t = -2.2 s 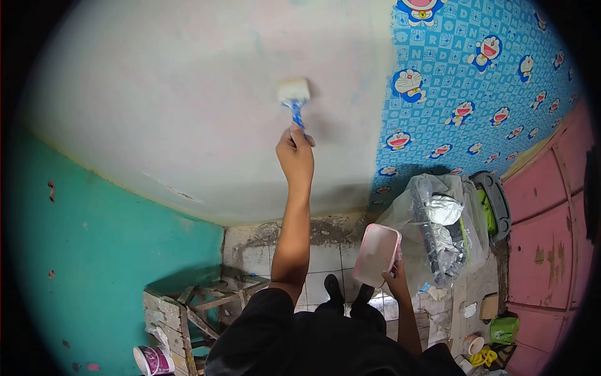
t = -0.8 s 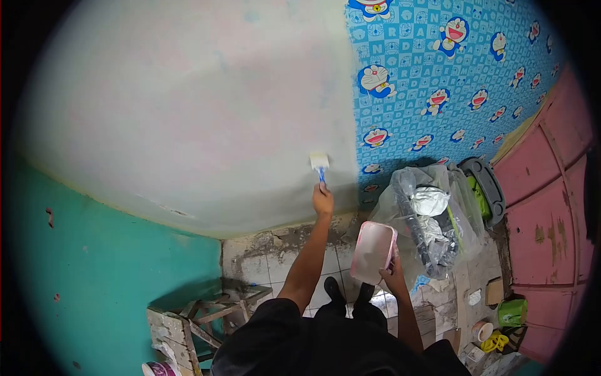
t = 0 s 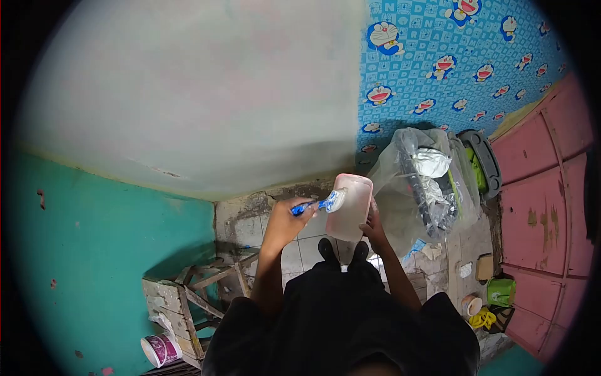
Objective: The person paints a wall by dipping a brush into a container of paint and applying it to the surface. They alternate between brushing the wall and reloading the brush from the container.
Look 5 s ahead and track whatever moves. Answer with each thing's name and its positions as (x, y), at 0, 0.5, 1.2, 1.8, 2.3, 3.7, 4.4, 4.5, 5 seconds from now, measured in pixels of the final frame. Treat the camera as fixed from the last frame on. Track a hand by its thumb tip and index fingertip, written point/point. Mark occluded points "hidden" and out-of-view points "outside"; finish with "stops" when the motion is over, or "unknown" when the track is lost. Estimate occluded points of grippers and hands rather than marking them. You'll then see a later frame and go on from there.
paintbrush with blue handle: (325, 203) (322, 204) (319, 211) (316, 210) (315, 223) (321, 162) (325, 169) (321, 162) (320, 155)
pink rectangular paint container: (349, 208) (337, 212) (334, 214) (334, 214) (347, 210) (348, 210) (347, 213) stops
left hand: (313, 207)/(313, 205) (319, 195)/(310, 198) (321, 201)/(309, 204) (309, 201)/(303, 204) (291, 230)/(297, 233) (324, 171)/(325, 173) (324, 173)/(326, 177) (321, 168)/(324, 172) (324, 165)/(325, 167)
right hand: (361, 228)/(370, 201) (348, 232)/(360, 203) (346, 233)/(356, 205) (345, 234)/(357, 208) (355, 229)/(371, 205) (352, 221)/(364, 206) (350, 223)/(361, 210) (351, 223)/(361, 210) (353, 227)/(363, 214)

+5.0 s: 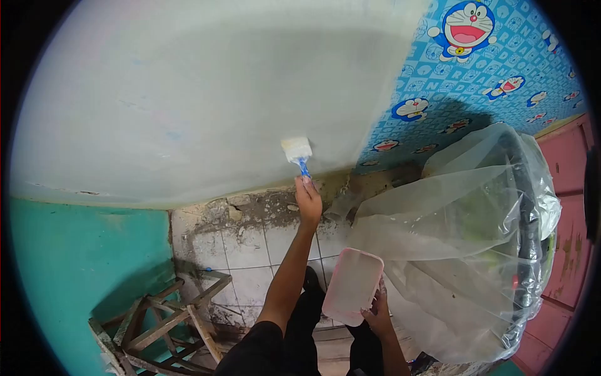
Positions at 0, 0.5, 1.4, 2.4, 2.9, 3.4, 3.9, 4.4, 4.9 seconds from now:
paintbrush with blue handle: (300, 159) (319, 178) (319, 189) (294, 178) (291, 179) (265, 154) (297, 186) (243, 148) (288, 175)
pink rectangular paint container: (353, 287) (349, 281) (354, 282) (346, 284) (341, 288) (339, 293) (349, 284) (342, 296) (352, 298)
left hand: (308, 179)/(310, 181) (319, 184)/(323, 191) (320, 194)/(320, 198) (295, 194)/(297, 196) (288, 188)/(293, 195) (269, 180)/(276, 183) (295, 192)/(298, 196) (243, 181)/(259, 185) (290, 190)/(293, 194)
right hand: (361, 310)/(379, 278) (355, 303)/(375, 273) (359, 303)/(377, 276) (355, 306)/(373, 274) (349, 311)/(368, 279) (348, 317)/(366, 281) (353, 306)/(372, 277) (349, 325)/(375, 286) (357, 323)/(382, 288)

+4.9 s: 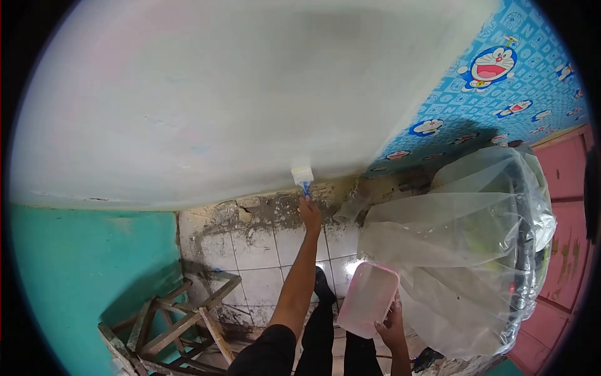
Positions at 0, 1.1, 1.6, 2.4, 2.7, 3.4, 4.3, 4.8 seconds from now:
paintbrush with blue handle: (304, 182) (272, 170) (265, 174) (266, 187) (59, 91) (223, 276) hidden hidden
pink rectangular paint container: (368, 300) (356, 309) (353, 320) (367, 345) (372, 360) (380, 367) outside outside
left hand: (307, 197)/(308, 200) (277, 197)/(282, 199) (265, 193)/(274, 200) (264, 208)/(272, 213) (45, 178)/(101, 185) (224, 325)/(243, 322) unknown
right hand: (373, 323)/(395, 291) (363, 336)/(386, 297) (363, 347)/(387, 305) (376, 375)/(403, 332) outside/(410, 346) outside/(428, 348) outside outside

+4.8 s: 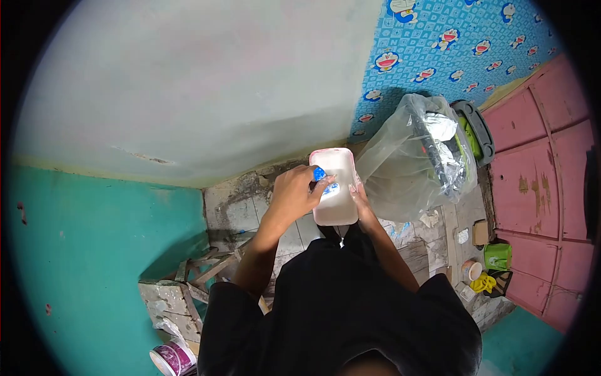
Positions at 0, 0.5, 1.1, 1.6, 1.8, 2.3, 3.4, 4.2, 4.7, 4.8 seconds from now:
paintbrush with blue handle: (328, 185) (329, 179) (320, 181) (277, 128) (272, 104) (290, 137) (275, 114) (237, 80) (279, 128) (276, 125)
pink rectangular paint container: (334, 186) (340, 182) (349, 162) (353, 146) (358, 141) (356, 145) (353, 154) (336, 152) (344, 155) (345, 154)
left hand: (330, 180)/(319, 179) (326, 169)/(318, 174) (304, 202)/(310, 204) (277, 147)/(281, 146) (275, 121)/(279, 119) (293, 146)/(296, 148) (279, 128)/(281, 130) (243, 100)/(252, 102) (281, 137)/(285, 141) (277, 131)/(283, 136)
right hand: (353, 188)/(350, 176) (358, 183)/(355, 171) (366, 164)/(363, 155) (368, 148)/(370, 141) (372, 144)/(375, 137) (367, 144)/(370, 138) (365, 155)/(367, 146) (347, 151)/(349, 140) (355, 155)/(357, 144) (356, 154)/(357, 142)

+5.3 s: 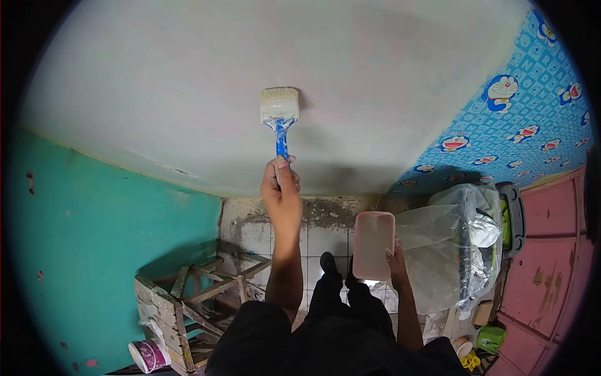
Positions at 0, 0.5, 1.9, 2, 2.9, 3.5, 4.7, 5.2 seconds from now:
paintbrush with blue handle: (280, 122) (334, 185) (337, 185) (332, 179) (323, 189) (300, 164) (315, 151) (327, 156)
pink rectangular paint container: (374, 245) (381, 250) (381, 257) (380, 257) (374, 255) (362, 252) (373, 248) (372, 252)
left hand: (281, 161)/(295, 163) (334, 199)/(337, 205) (334, 194)/(338, 201) (329, 189)/(335, 196) (322, 201)/(324, 207) (294, 175)/(303, 181) (311, 169)/(324, 175) (328, 178)/(332, 180)
right hand: (386, 251)/(391, 235) (392, 256)/(399, 240) (391, 263)/(397, 247) unknown

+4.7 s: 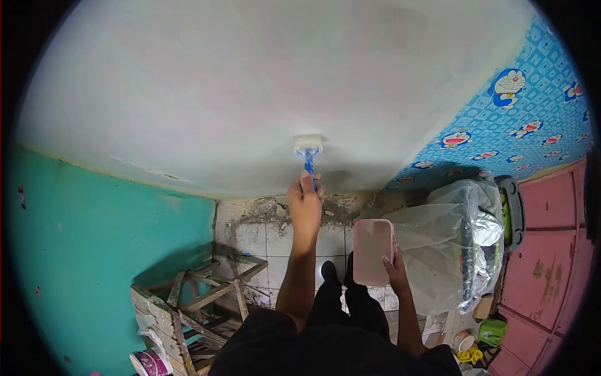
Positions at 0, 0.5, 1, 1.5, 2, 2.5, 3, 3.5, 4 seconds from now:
paintbrush with blue handle: (308, 153) (321, 156) (314, 187) (264, 156) (318, 189) (289, 173) (301, 182) (285, 170) (267, 131)
pink rectangular paint container: (373, 252) (371, 255) (373, 261) (353, 265) (356, 268) (361, 269) (350, 276) (359, 277) (353, 282)
left hand: (304, 173)/(319, 179) (323, 180)/(327, 181) (313, 197)/(317, 204) (270, 183)/(282, 186) (317, 203)/(318, 206) (284, 190)/(294, 195) (299, 199)/(301, 203) (281, 179)/(293, 188) (269, 163)/(279, 173)
right hand: (383, 260)/(390, 242) (381, 263)/(388, 246) (381, 268)/(388, 252) (362, 272)/(370, 255) (363, 275)/(373, 258) (367, 277)/(376, 262) (358, 283)/(367, 265) (367, 286)/(377, 268) (363, 290)/(372, 272)

